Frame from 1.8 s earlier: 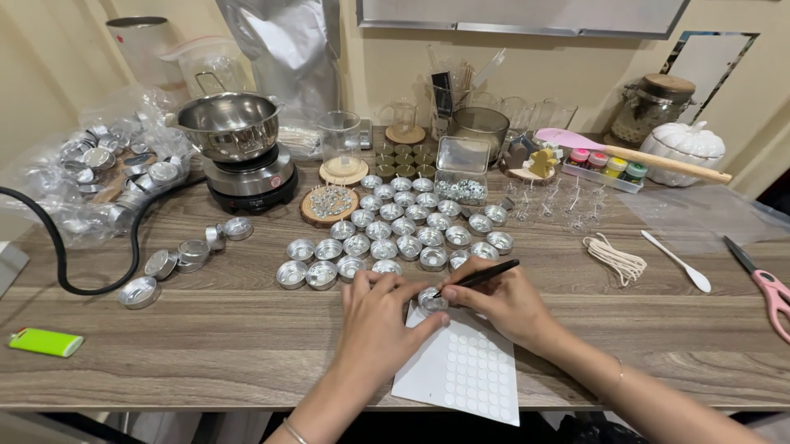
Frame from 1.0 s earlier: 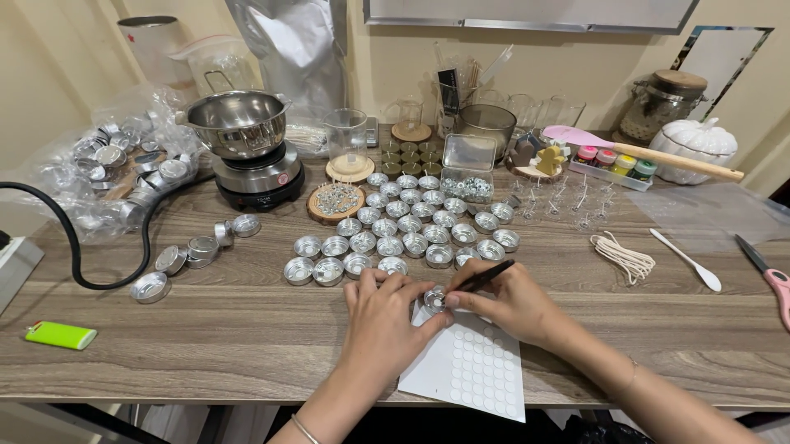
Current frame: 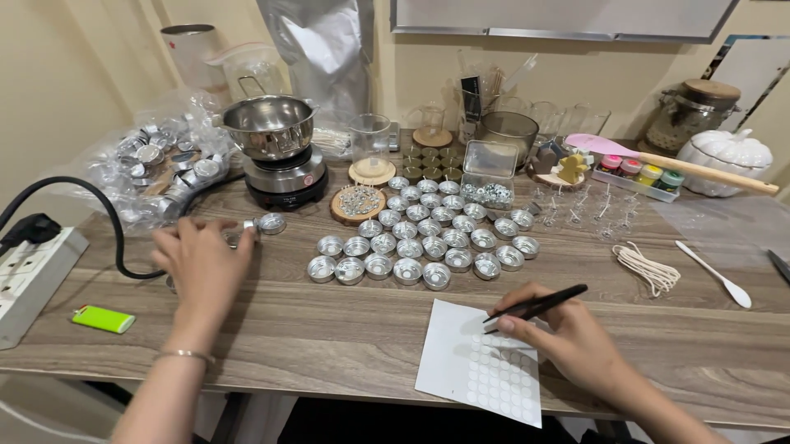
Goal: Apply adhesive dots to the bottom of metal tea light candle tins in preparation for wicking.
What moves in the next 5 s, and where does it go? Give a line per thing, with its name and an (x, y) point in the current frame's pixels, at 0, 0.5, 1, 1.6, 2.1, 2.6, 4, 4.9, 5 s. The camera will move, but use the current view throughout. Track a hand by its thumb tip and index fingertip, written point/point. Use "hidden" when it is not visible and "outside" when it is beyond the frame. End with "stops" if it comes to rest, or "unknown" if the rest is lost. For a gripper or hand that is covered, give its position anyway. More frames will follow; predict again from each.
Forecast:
black tweezers: (537, 306) (549, 300) (551, 300) (553, 298) (564, 326) (556, 332) (549, 270) (520, 284) (523, 282)
metal tea light tin: (249, 228) (260, 241) (262, 240) (326, 262) (478, 308) (484, 306) (472, 288) stops
left hand: (250, 234)/(230, 229) (261, 250)/(245, 215) (284, 257)/(261, 233) (339, 283)/(315, 237) (480, 329)/(475, 272) (502, 357)/(483, 280) (468, 311)/(468, 305) (480, 317)/(464, 279) (481, 317)/(464, 280)
right hand: (505, 325)/(500, 318) (516, 311)/(511, 306) (518, 312)/(514, 308) (519, 309)/(516, 301) (529, 342)/(529, 332) (522, 345)/(525, 336) (513, 276)/(513, 274) (489, 296)/(493, 295) (490, 294)/(495, 293)

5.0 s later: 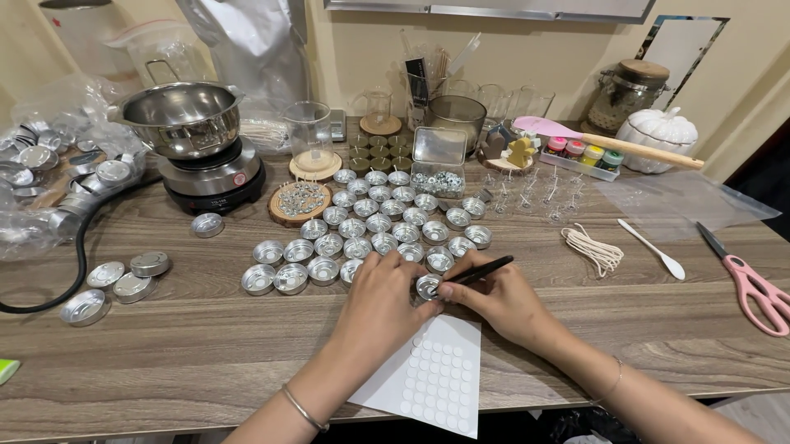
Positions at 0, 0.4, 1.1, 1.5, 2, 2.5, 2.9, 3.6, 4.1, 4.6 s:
black tweezers: (476, 274) (493, 260) (510, 301) (522, 293) (521, 292) (528, 290) (560, 276) (564, 279) (549, 279) (550, 278)
white sheet of adhesive dots: (423, 370) (423, 370) (413, 351) stops
metal tea light tin: (428, 287) (424, 281) (407, 280) stops
metal tea light tin: (149, 263) (149, 263) (149, 263) (136, 267) (265, 270) (420, 297) (468, 295) (467, 282) stops
metal tea light tin: (132, 286) (132, 286) (132, 286) (132, 286) (132, 286) (132, 286) (132, 286) (132, 286) (126, 280) (179, 285)
left hand: (436, 314)/(417, 276) (426, 302)/(414, 263) (411, 342)/(397, 309) (156, 273)/(108, 250) (283, 265)/(283, 239) (424, 278)/(443, 275) (487, 316)/(469, 283) (435, 305)/(429, 275) (145, 289)/(121, 268) (195, 293)/(184, 268)
right hand: (444, 289)/(450, 287) (460, 270)/(464, 266) (481, 318)/(477, 309) (491, 303)/(493, 299) (492, 305)/(492, 296) (496, 299)/(495, 294) (527, 277)/(526, 277) (527, 278)/(530, 277) (515, 281)/(516, 281) (512, 280)/(515, 281)

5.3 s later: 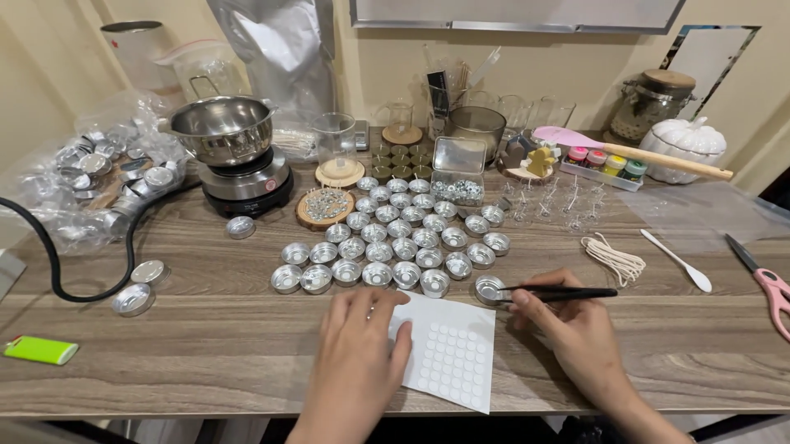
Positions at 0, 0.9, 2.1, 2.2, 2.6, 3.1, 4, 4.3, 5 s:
black tweezers: (558, 294) (396, 282) (529, 334) (527, 338) (542, 321) (411, 280) (396, 296) (401, 285) (517, 299)
metal tea light tin: (490, 290) (363, 302) stops
metal tea light tin: (372, 311) (342, 324) (334, 313) stops
left hand: (403, 331)/(394, 302) (363, 351)/(332, 296) (489, 369)/(462, 321) (489, 371)/(462, 324) (491, 362)/(459, 312) (383, 331)/(343, 288) (374, 328)/(342, 293) (377, 325)/(343, 294) (346, 338)/(312, 295)
right hand: (520, 298)/(525, 295) (372, 300)/(376, 303) (502, 353)/(497, 336) (501, 357)/(495, 339) (509, 334)/(504, 323) (387, 299)/(386, 285) (375, 317)/(376, 304) (375, 311)/(377, 298) (488, 322)/(489, 305)

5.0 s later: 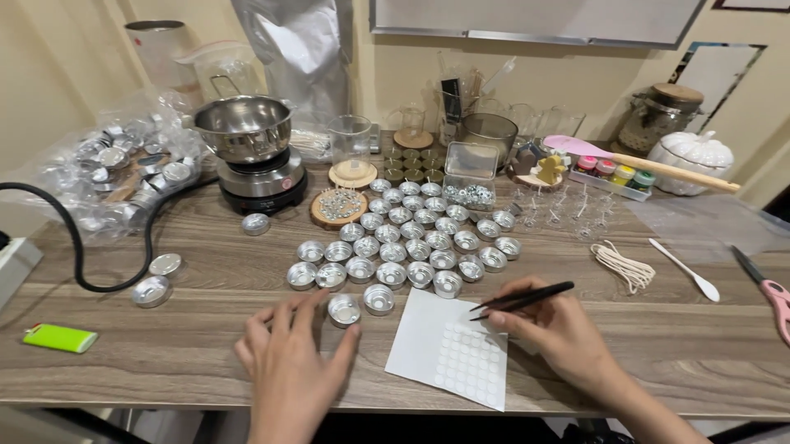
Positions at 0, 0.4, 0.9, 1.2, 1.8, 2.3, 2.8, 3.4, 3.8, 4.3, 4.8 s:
black tweezers: (523, 298) (519, 318) (530, 318) (541, 332) (548, 337) (523, 318) (520, 312) (534, 319) (516, 313) (530, 311) (539, 303)
white sheet of adhesive dots: (451, 347) (451, 347) (451, 347) (463, 366) (462, 365) (460, 366) (460, 369) (447, 362) stops
metal tea light tin: (344, 310) (343, 303) (471, 316) (475, 311) (475, 311) (475, 312) (475, 310) (463, 295) (341, 297) stops
metal tea light tin: (255, 223) (255, 223) (255, 223) (255, 223) (255, 223) (255, 223) (255, 223) (255, 223) (255, 223) (247, 226) (326, 268)
left hand: (356, 333)/(322, 290) (360, 323)/(338, 302) (469, 335)/(466, 330) (468, 341)/(455, 306) (491, 374)/(450, 304) (473, 349)/(462, 306) (473, 349)/(462, 306) (436, 318)/(448, 310) (334, 316)/(333, 298) (242, 233)/(234, 221) (339, 282)/(328, 272)
right hand: (495, 320)/(496, 304) (492, 338)/(488, 321) (508, 340)/(502, 326) (516, 355)/(511, 339) (514, 351)/(515, 336) (496, 330)/(496, 316) (493, 324)/(493, 306) (507, 331)/(505, 310) (493, 329)/(487, 307) (500, 326)/(503, 303) (506, 318)/(512, 296)

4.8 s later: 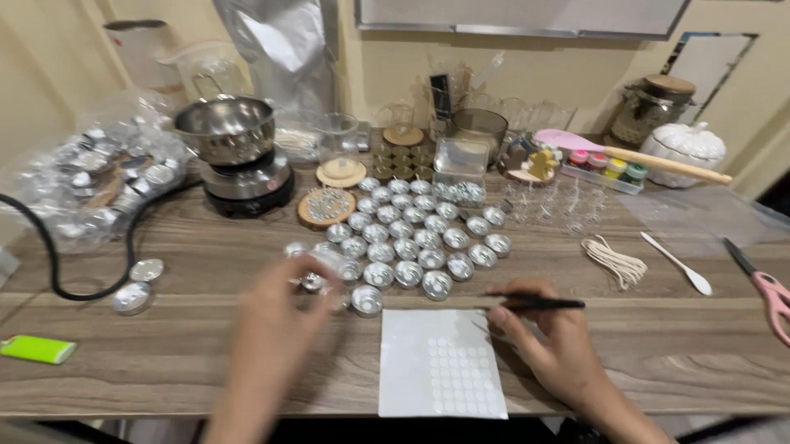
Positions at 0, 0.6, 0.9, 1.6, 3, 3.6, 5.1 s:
black tweezers: (533, 302) (561, 300) (539, 342) (552, 322) (530, 313) (574, 299) (516, 324)
metal tea light tin: (318, 271) (486, 304) (485, 305) (485, 305) (491, 302) (465, 289) (348, 322)
left hand: (331, 286)/(320, 275) (484, 327)/(471, 285) (496, 388)/(468, 335) (496, 387)/(469, 334) (475, 315)/(473, 316) (445, 312)/(447, 302) (468, 385)/(441, 329)
right hand: (501, 318)/(506, 296) (529, 313)/(529, 298) (512, 358)/(510, 343) (523, 336)/(519, 322) (506, 320)/(507, 307) (538, 305)/(545, 287) (490, 338)/(486, 324)

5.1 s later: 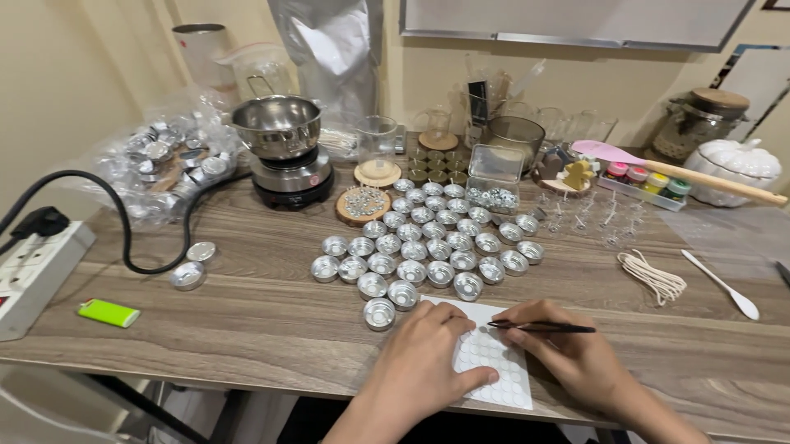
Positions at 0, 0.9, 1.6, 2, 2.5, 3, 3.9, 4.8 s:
black tweezers: (543, 327) (557, 322) (586, 310) (602, 322) (570, 329) (562, 328) (586, 303) (627, 303)
metal tea light tin: (201, 252) (205, 245) (450, 306) (515, 312) (512, 317) (511, 316) (326, 292) (331, 290)
metal tea light tin: (188, 275) (188, 275) (188, 275) (188, 275) (188, 275) (188, 275) (188, 275) (525, 308)
left hand: (492, 380)/(467, 325) (227, 250)/(203, 240) (476, 318)/(469, 299) (515, 330)/(507, 294) (520, 345)/(507, 301) (523, 342)/(506, 300) (326, 308)/(290, 283) (515, 318)/(511, 313)
right hand: (515, 338)/(511, 325) (525, 326)/(528, 309) (553, 311)/(557, 297) (568, 322)/(570, 308) (540, 336)/(540, 324) (536, 335)/(533, 323) (555, 311)/(561, 296) (588, 303)/(600, 292)

